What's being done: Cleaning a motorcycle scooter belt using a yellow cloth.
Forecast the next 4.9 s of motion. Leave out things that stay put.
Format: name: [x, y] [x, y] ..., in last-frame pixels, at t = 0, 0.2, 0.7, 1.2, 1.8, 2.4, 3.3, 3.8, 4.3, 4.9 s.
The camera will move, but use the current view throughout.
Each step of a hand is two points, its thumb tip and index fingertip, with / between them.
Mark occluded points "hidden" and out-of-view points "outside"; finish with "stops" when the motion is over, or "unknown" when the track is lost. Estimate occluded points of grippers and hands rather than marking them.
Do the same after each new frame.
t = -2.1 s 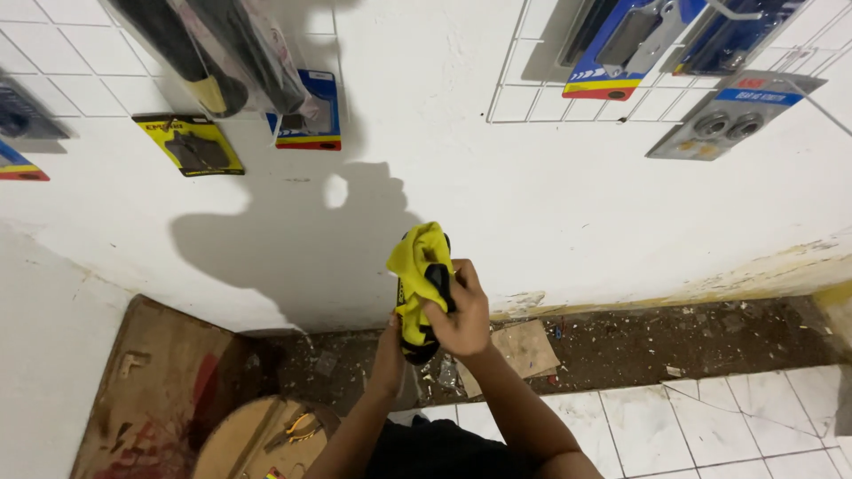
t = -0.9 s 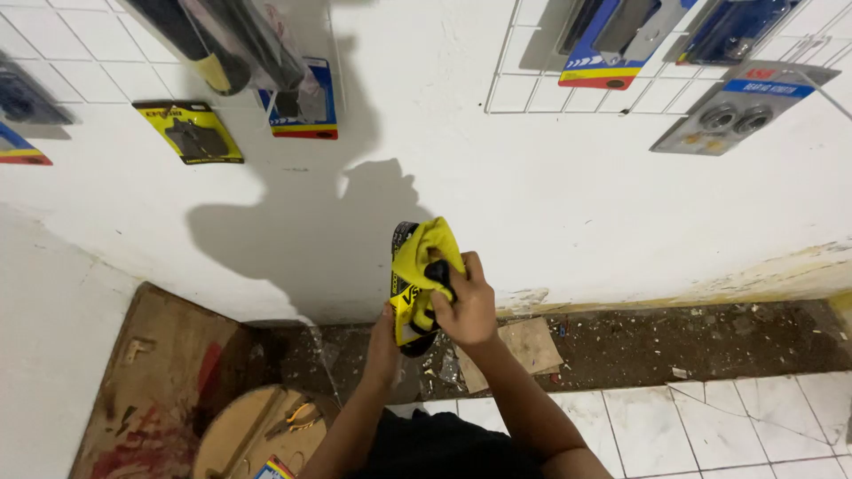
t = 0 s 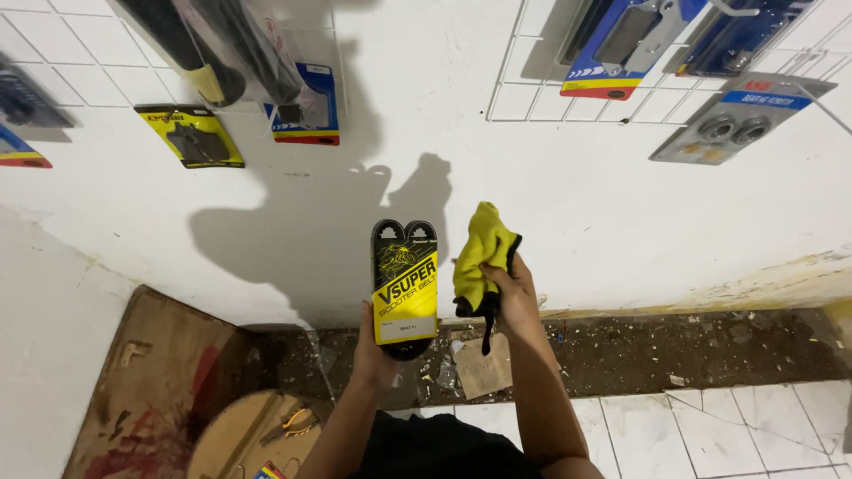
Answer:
scooter belt in yellow and black sleeve: [405, 287] [406, 281] [397, 271] [394, 271] [406, 284] [407, 290] [402, 264] [382, 231] [387, 244] [405, 250]
yellow cloth with black trim: [485, 261] [477, 268] [408, 325] [418, 322] [442, 278] [452, 269] [435, 233] [389, 275] [380, 284] [410, 264]
left hand: [360, 299]/[398, 295] [357, 302]/[398, 294] [362, 289]/[398, 287] [354, 291]/[390, 287] [368, 293]/[400, 291] [368, 296]/[397, 298] [366, 275]/[391, 269] [344, 254]/[376, 250] [344, 248]/[377, 249] [362, 256]/[398, 253]
right hand: [480, 266]/[479, 243] [476, 278]/[472, 259] [419, 337]/[411, 318] [424, 337]/[419, 315] [444, 301]/[438, 277] [453, 294]/[448, 272] [434, 258]/[433, 233] [406, 296]/[385, 269] [382, 291]/[387, 270] [414, 288]/[415, 261]

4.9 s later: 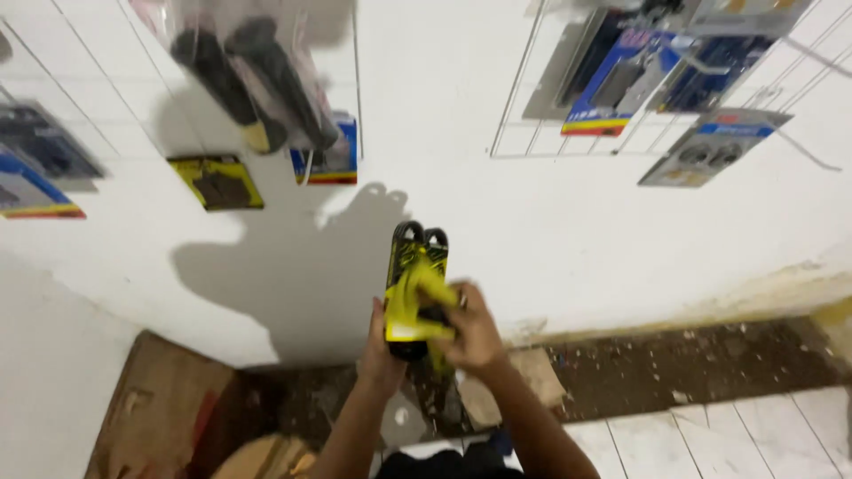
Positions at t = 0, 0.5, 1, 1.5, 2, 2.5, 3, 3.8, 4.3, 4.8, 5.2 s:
scooter belt in yellow and black sleeve: [413, 289] [427, 311] [420, 313] [421, 304] [413, 309] [422, 315] [416, 311] [417, 306] [420, 306] [418, 301] [409, 301]
yellow cloth with black trim: [421, 302] [445, 286] [416, 291] [412, 335] [402, 361] [416, 288] [433, 284] [414, 309] [420, 284] [429, 263] [444, 264]
left hand: [373, 296]/[405, 291] [396, 323]/[423, 315] [386, 333]/[408, 326] [398, 334]/[419, 329] [393, 339]/[409, 332] [387, 324]/[405, 318] [382, 318]/[406, 317] [378, 320]/[401, 323] [383, 312]/[407, 309] [385, 320]/[407, 314] [372, 319]/[397, 313]
right hand: [425, 325]/[426, 299] [451, 316]/[447, 293] [427, 317]/[420, 302] [417, 354]/[414, 328] [409, 376]/[405, 357] [416, 309]/[417, 290] [436, 306]/[435, 290] [420, 321]/[417, 306] [431, 298]/[427, 280] [435, 294]/[428, 279] [448, 285]/[443, 265]

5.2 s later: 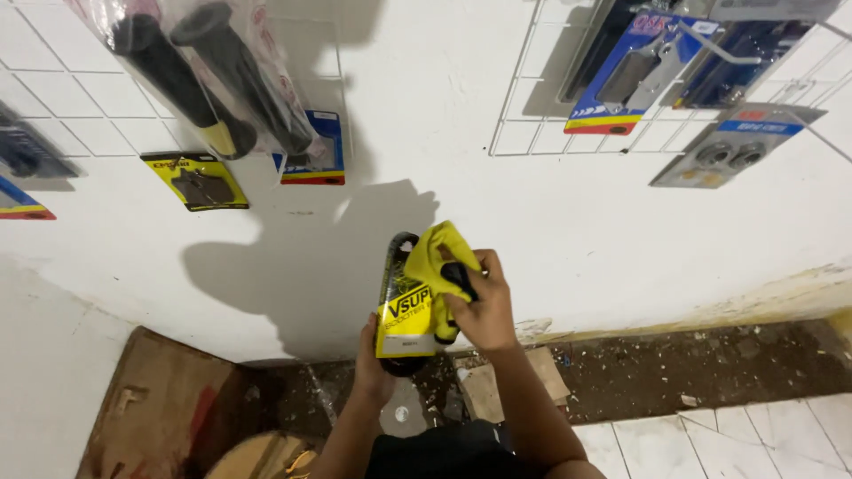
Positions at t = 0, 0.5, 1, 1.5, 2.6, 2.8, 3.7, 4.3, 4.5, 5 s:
scooter belt in yellow and black sleeve: [409, 303] [413, 315] [410, 313] [401, 307] [405, 292] [402, 283] [415, 286] [419, 296] [432, 310] [411, 296]
yellow cloth with black trim: [443, 266] [408, 293] [408, 291] [428, 312] [440, 285] [427, 308] [423, 317] [407, 351] [422, 299] [401, 349]
left hand: [370, 322]/[396, 315] [378, 330]/[394, 327] [370, 325]/[395, 326] [365, 320]/[388, 312] [367, 304]/[387, 297] [367, 299]/[380, 290] [387, 312]/[413, 311] [430, 338]/[415, 305] [398, 330]/[417, 325] [400, 328]/[423, 321]
right hand: [448, 288]/[442, 268] [414, 319]/[414, 295] [411, 313]/[411, 291] [431, 326]/[428, 313] [439, 303]/[437, 292] [425, 328]/[423, 316] [421, 335]/[424, 326] [416, 362]/[412, 344] [428, 329]/[434, 309] [417, 362]/[410, 341]

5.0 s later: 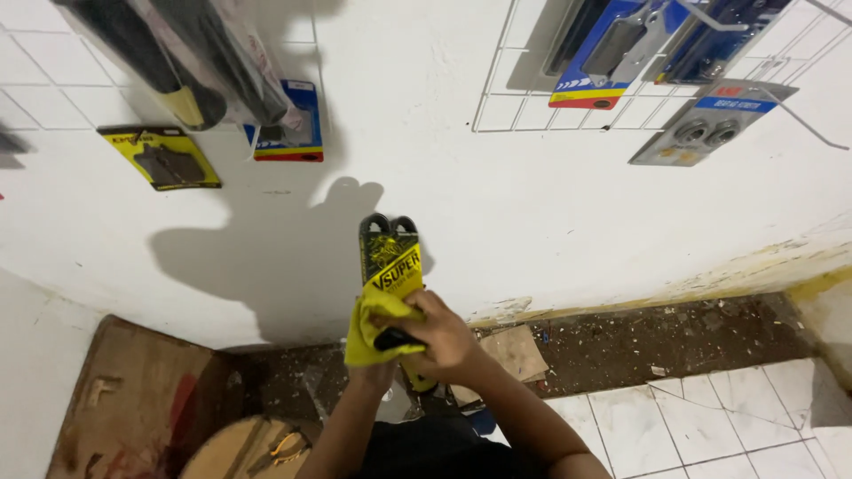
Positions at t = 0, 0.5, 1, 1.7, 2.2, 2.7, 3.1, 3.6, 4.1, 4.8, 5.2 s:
scooter belt in yellow and black sleeve: [391, 277] [395, 277] [403, 283] [386, 266] [398, 278] [399, 279] [409, 301] [402, 300] [385, 280] [375, 263] [401, 292]
yellow cloth with black trim: [382, 330] [381, 336] [400, 291] [401, 326] [439, 261] [417, 344] [438, 270] [418, 299] [401, 335] [399, 323] [435, 251]
left hand: [380, 309]/[404, 301] [375, 312]/[401, 302] [380, 312]/[394, 299] [347, 287]/[379, 286] [349, 295]/[389, 290] [370, 293]/[390, 290] [387, 301]/[407, 303] [384, 302]/[405, 305] [369, 290]/[391, 290] [356, 283]/[371, 281] [379, 294]/[394, 296]
right hand: [399, 342]/[391, 322] [394, 344]/[385, 333] [405, 314]/[404, 289] [429, 333]/[409, 321] [447, 278]/[436, 275] [423, 357]/[416, 339] [439, 297]/[436, 275] [420, 326]/[421, 303] [405, 344]/[404, 335] [404, 338]/[407, 337] [431, 266]/[428, 267]

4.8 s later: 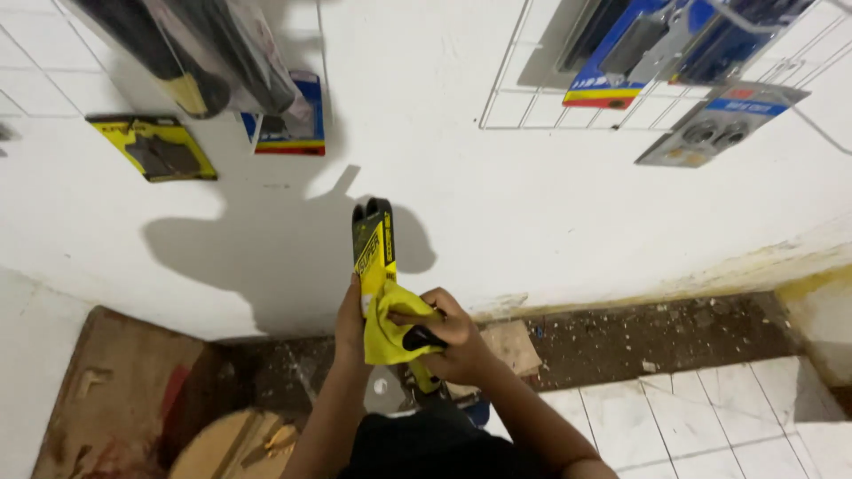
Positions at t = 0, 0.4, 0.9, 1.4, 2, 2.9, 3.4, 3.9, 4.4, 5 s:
scooter belt in yellow and black sleeve: [374, 263] [400, 293] [387, 278] [393, 280] [394, 301] [409, 300] [401, 280] [401, 286] [383, 268] [385, 275]
yellow cloth with black trim: [399, 326] [437, 253] [405, 305] [417, 283] [421, 279] [403, 278] [372, 327] [392, 257] [382, 325] [382, 330]
left hand: [354, 284]/[369, 281] [378, 295]/[393, 298] [365, 277]/[379, 271] [368, 279]/[376, 266] [387, 303]/[395, 289] [376, 302]/[402, 310] [377, 272]/[409, 275] [364, 280]/[399, 280] [345, 281]/[386, 272] [343, 292]/[383, 288]
right hand: [405, 341]/[408, 341] [433, 268]/[430, 269] [408, 322]/[408, 315] [417, 298]/[416, 297] [421, 298]/[421, 288] [408, 302]/[410, 280] [376, 350]/[373, 326] [398, 281]/[397, 260] [393, 347]/[382, 316] [395, 350]/[396, 324]

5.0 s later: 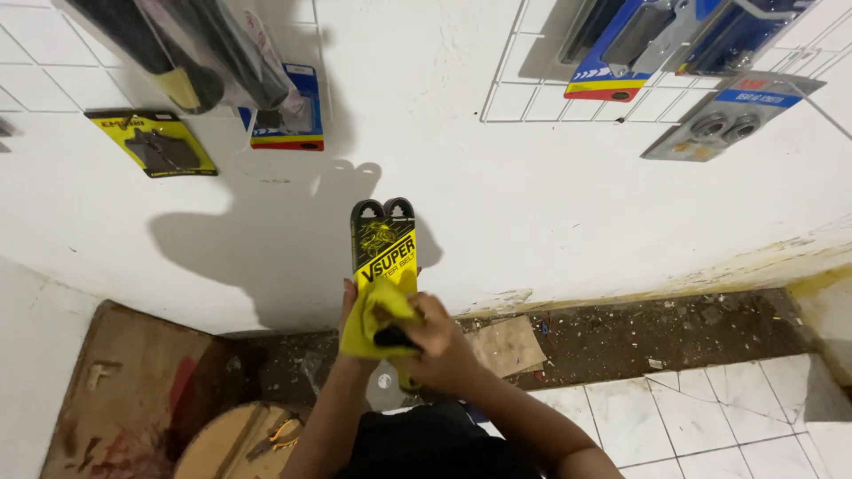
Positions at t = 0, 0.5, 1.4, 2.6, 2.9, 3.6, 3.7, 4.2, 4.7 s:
scooter belt in yellow and black sleeve: [385, 265] [394, 280] [378, 267] [398, 280] [373, 256] [385, 262] [373, 248] [408, 285] [400, 274]
yellow cloth with black trim: [379, 321] [412, 263] [395, 321] [437, 249] [408, 303] [420, 270] [407, 299] [440, 248] [401, 312]
left hand: [342, 282]/[382, 278] [354, 284]/[391, 286] [340, 274]/[378, 276] [354, 277]/[391, 282] [333, 260]/[376, 261] [346, 262]/[387, 266] [333, 254]/[376, 253] [373, 285]/[403, 288] [360, 287]/[389, 286]
right hand: [392, 341]/[393, 315] [422, 287]/[419, 265] [408, 333]/[404, 318] [437, 277]/[434, 260] [419, 323]/[417, 304] [424, 287]/[419, 272] [416, 315]/[412, 304] [441, 268]/[438, 256] [408, 332]/[408, 312]

